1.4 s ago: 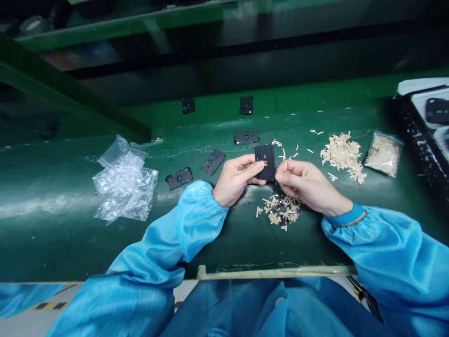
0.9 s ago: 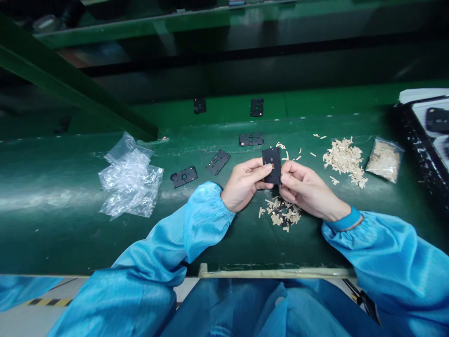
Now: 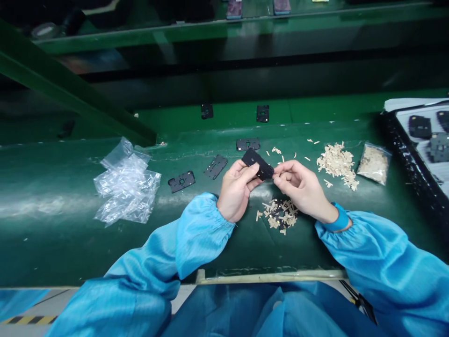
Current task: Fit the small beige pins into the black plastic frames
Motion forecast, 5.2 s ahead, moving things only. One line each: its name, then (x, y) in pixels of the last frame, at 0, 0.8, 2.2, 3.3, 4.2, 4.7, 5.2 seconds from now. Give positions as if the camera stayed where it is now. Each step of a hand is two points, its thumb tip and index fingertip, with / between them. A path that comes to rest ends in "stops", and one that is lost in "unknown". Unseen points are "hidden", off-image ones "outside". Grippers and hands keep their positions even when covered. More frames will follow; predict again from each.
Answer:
black plastic frame: (257, 165) (260, 173) (257, 171) (261, 173) (374, 103) stops
black plastic frame: (207, 110) (207, 110) (207, 110) (207, 110) (207, 110) (228, 131) (246, 149)
left hand: (261, 164)/(255, 166) (268, 172)/(251, 177) (265, 169)/(250, 172) (267, 171)/(253, 174) (267, 171)/(266, 177) (266, 113)/(253, 109) unknown
right hand: (274, 178)/(276, 172) (281, 175)/(281, 178) (279, 182)/(278, 177) (279, 187)/(274, 182) (291, 155)/(288, 163) (287, 160)/(287, 165) (286, 162)/(288, 167)

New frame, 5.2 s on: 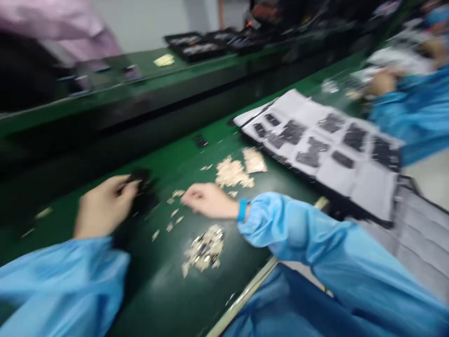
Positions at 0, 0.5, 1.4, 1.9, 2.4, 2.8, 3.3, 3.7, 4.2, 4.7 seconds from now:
black plastic frame: (90, 238) (116, 244) (110, 254) (99, 258) (101, 255) (97, 258) (99, 258) (110, 252) (105, 243) (109, 246)
right hand: (180, 205)/(187, 206) (188, 230)/(193, 228) (190, 224)/(194, 223) (184, 220)/(190, 219) (178, 218)/(187, 215) (181, 225)/(182, 231) (179, 225)/(183, 222) (181, 225)/(184, 225) (184, 217)/(187, 216) (183, 219)/(188, 218)

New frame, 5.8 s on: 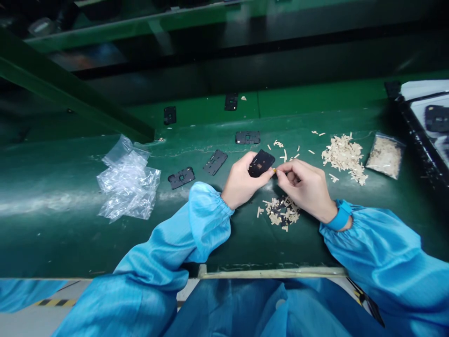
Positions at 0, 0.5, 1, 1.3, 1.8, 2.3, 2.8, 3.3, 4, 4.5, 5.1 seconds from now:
black plastic frame: (261, 164) (258, 164) (264, 171) (258, 155) (266, 161) (267, 163) (268, 162) (268, 161) (266, 163) (267, 164) (270, 166)
left hand: (273, 172)/(266, 165) (273, 173)/(263, 159) (278, 188)/(269, 167) (266, 164)/(263, 155) (271, 165)/(260, 169) (270, 166)/(265, 167) (271, 166)/(267, 165) (272, 166)/(267, 167) (269, 165)/(265, 166) (269, 166)/(265, 165) (271, 167)/(269, 166)
right hand: (280, 173)/(279, 176) (302, 153)/(296, 154) (281, 182)/(282, 191) (281, 178)/(285, 180) (280, 174)/(285, 175) (281, 174)/(286, 176) (280, 175)/(284, 175) (280, 174)/(284, 175) (279, 171)/(287, 176) (281, 176)/(287, 179) (283, 174)/(285, 178)

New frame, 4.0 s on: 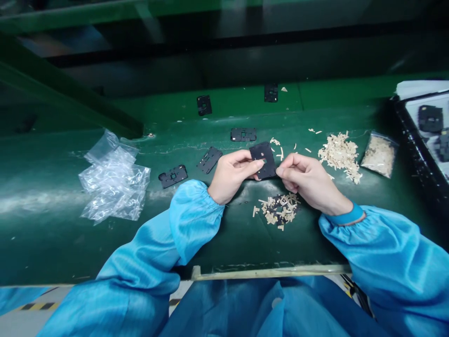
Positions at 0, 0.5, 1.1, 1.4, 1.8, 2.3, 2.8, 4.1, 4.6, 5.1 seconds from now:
black plastic frame: (263, 161) (266, 162) (270, 165) (265, 161) (263, 159) (264, 161) (259, 158) (300, 85) stops
black plastic frame: (204, 105) (204, 105) (204, 105) (204, 105) (204, 105) (204, 105) (204, 105) hidden (244, 155) (241, 153)
right hand: (276, 170)/(284, 175) (278, 175)/(284, 178) (281, 173)/(282, 177) (279, 179)/(280, 176) (280, 176)/(280, 172) (275, 179)/(280, 174) (269, 178)/(277, 170) (282, 161)/(280, 162) (271, 172)/(269, 176) (273, 170)/(273, 173)

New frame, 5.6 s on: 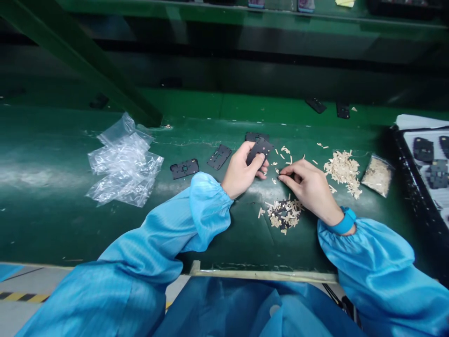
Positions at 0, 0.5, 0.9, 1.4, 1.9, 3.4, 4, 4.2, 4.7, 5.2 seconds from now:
black plastic frame: (259, 152) (267, 162) (268, 163) (265, 161) (270, 166) (268, 161) (268, 159) (269, 158) (267, 156) (277, 162)
left hand: (267, 154)/(262, 152) (278, 173)/(273, 160) (278, 171)/(271, 165) (277, 169)/(270, 165) (278, 171)/(270, 165) (278, 172)/(272, 163) (283, 180)/(273, 153) (283, 180)/(273, 154) (270, 156)/(265, 151) (277, 167)/(270, 161)
right hand: (282, 176)/(282, 176) (284, 170)/(285, 176) (283, 172)/(282, 174) (283, 171)/(286, 176) (282, 173)/(282, 176) (295, 168)/(293, 170) (285, 177)/(285, 186) (284, 182)/(286, 187) (287, 173)/(291, 176) (288, 172)/(294, 175)

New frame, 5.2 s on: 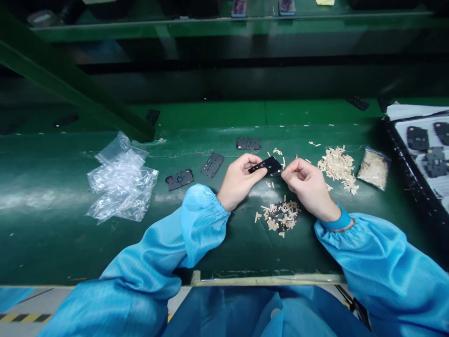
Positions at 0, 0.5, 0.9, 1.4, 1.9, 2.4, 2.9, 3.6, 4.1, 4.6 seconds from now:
right hand: (281, 174)/(287, 177) (277, 182)/(284, 184) (278, 187)/(283, 187) (277, 189)/(281, 189) (276, 186)/(280, 188) (277, 187)/(281, 186) (275, 183)/(282, 185) (274, 184)/(281, 186) (276, 180)/(283, 185) (280, 184)/(282, 186)

